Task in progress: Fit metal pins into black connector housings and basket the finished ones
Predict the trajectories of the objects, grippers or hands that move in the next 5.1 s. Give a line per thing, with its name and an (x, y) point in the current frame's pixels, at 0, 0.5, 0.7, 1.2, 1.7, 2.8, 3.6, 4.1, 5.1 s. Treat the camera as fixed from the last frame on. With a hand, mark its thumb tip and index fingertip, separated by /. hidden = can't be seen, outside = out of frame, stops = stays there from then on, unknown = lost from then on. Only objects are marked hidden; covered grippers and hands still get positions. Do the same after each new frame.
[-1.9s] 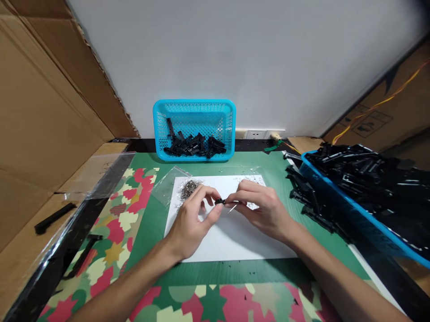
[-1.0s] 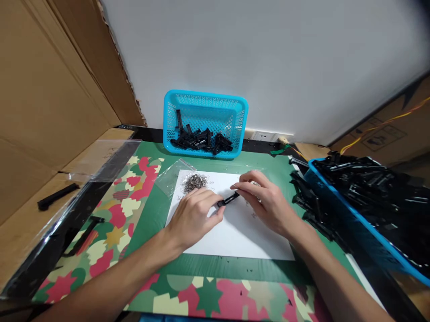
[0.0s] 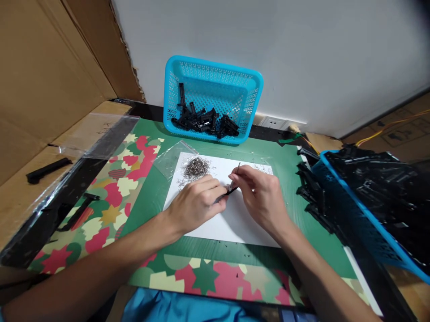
black connector housing: (227, 191) (226, 193) (227, 193) (231, 190) (229, 189) (229, 189) (229, 194) (228, 194) (293, 212)
thin metal rod: (237, 170) (237, 172) (237, 172) (258, 163) (234, 190) (234, 197) (243, 174) (237, 178) hidden
right hand: (233, 175)/(234, 183) (234, 177)/(235, 190) (234, 177)/(236, 191) (256, 164)/(251, 174) (234, 193)/(232, 198) (237, 198)/(231, 204) (232, 180)/(232, 187) (232, 183)/(231, 195) (324, 225)/(309, 222)

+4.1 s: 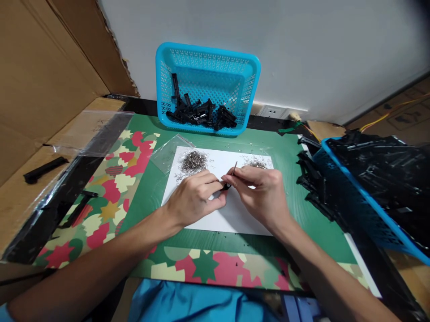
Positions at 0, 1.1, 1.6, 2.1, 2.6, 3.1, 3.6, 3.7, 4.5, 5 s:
black connector housing: (226, 186) (292, 201) outside outside outside outside outside outside hidden hidden
black connector housing: hidden hidden hidden hidden hidden hidden (239, 129) (229, 156) (231, 170) (226, 177)
thin metal rod: (234, 169) hidden hidden hidden hidden hidden hidden (246, 182) (259, 193) (274, 179)
right hand: (229, 175)/(229, 186) (324, 212)/(308, 210) outside (383, 215)/(374, 217) (289, 169)/(288, 171) (219, 131)/(217, 125) (241, 135)/(240, 133) (237, 166)/(231, 161) (261, 193)/(258, 196) (262, 178)/(261, 181)

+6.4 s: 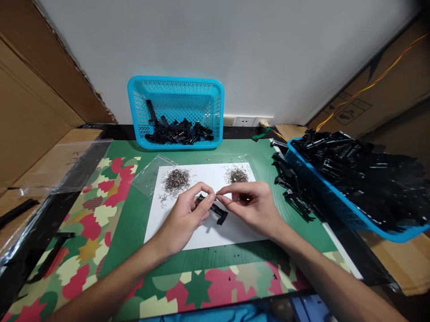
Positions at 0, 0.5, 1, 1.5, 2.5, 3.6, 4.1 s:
black connector housing: (212, 208) (211, 209) (212, 206) (211, 201) (215, 206) (213, 205) (216, 200)
left hand: (216, 194)/(214, 201) (216, 196)/(212, 202) (217, 198)/(214, 202) (212, 188)/(213, 197) (221, 215)/(206, 218) (220, 209)/(201, 221) (216, 203)/(198, 221)
right hand: (221, 197)/(218, 198) (222, 200)/(218, 198) (220, 199)/(218, 203) (230, 194)/(225, 196) (228, 202)/(235, 211) (226, 201)/(240, 213) (226, 200)/(223, 208)

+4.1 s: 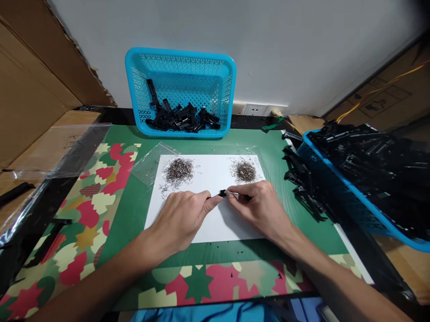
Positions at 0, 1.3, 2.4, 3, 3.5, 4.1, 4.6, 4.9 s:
black connector housing: (221, 194) (218, 201) stops
left hand: (222, 198)/(201, 215) (224, 206)/(206, 213) (232, 215)/(209, 214) (232, 212)/(209, 214) (231, 210)/(208, 216) stops
right hand: (232, 195)/(228, 203) (239, 185)/(232, 188) (228, 190)/(229, 197) (224, 189)/(228, 195) (223, 188)/(229, 199) (223, 191)/(224, 195) stops

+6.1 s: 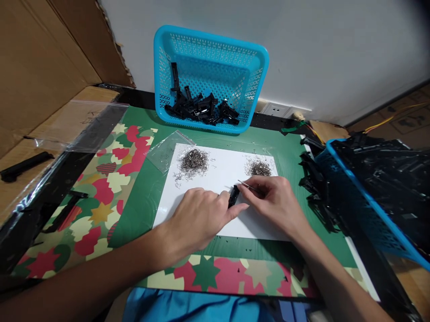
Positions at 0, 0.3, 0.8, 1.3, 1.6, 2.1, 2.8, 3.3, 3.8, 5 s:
black connector housing: (233, 197) (233, 196) (233, 195) (234, 196) (234, 195) (235, 196) (235, 194) (249, 217) (250, 211) (231, 220)
thin metal rod: (245, 185) (245, 186) (243, 190) (247, 188) (250, 184) (257, 176) (257, 178) hidden hidden hidden
left hand: (240, 207)/(219, 206) (243, 207)/(219, 206) (241, 203)/(219, 210) (242, 206)/(219, 209) (242, 205)/(220, 209) (241, 205)/(218, 208) (238, 200)/(219, 210) (245, 219)/(233, 229) (248, 204)/(241, 217) (222, 170)/(237, 197)
right hand: (241, 186)/(242, 196) (242, 188)/(241, 194) (244, 191)/(240, 194) (247, 190)/(245, 195) (259, 179)/(251, 177) (251, 176)/(251, 181) (249, 179)/(251, 185) (227, 164)/(224, 166) (224, 161)/(224, 165) (227, 196)/(230, 198)

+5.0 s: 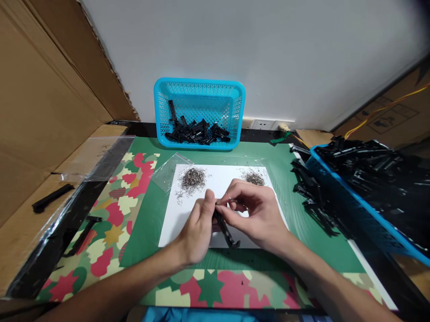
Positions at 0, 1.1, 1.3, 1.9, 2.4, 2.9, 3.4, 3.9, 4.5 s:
black connector housing: (226, 230) (237, 214) (239, 225) (231, 236) (232, 236) (230, 231) (234, 229) (234, 226) (237, 205)
left hand: (212, 186)/(232, 208) (235, 216)/(240, 206) (237, 227)/(249, 206) (232, 239)/(223, 230) (236, 240)/(218, 228) (231, 240)/(218, 225) (232, 235)/(230, 225) (232, 230)/(232, 222) (231, 224)/(227, 211)
right hand: (219, 208)/(222, 209) (233, 202)/(225, 195) (229, 206)/(227, 205) (230, 209)/(227, 212) (232, 205)/(230, 210) (232, 201)/(231, 206) (232, 205)/(231, 208) (240, 204)/(229, 209) (241, 210)/(233, 204)

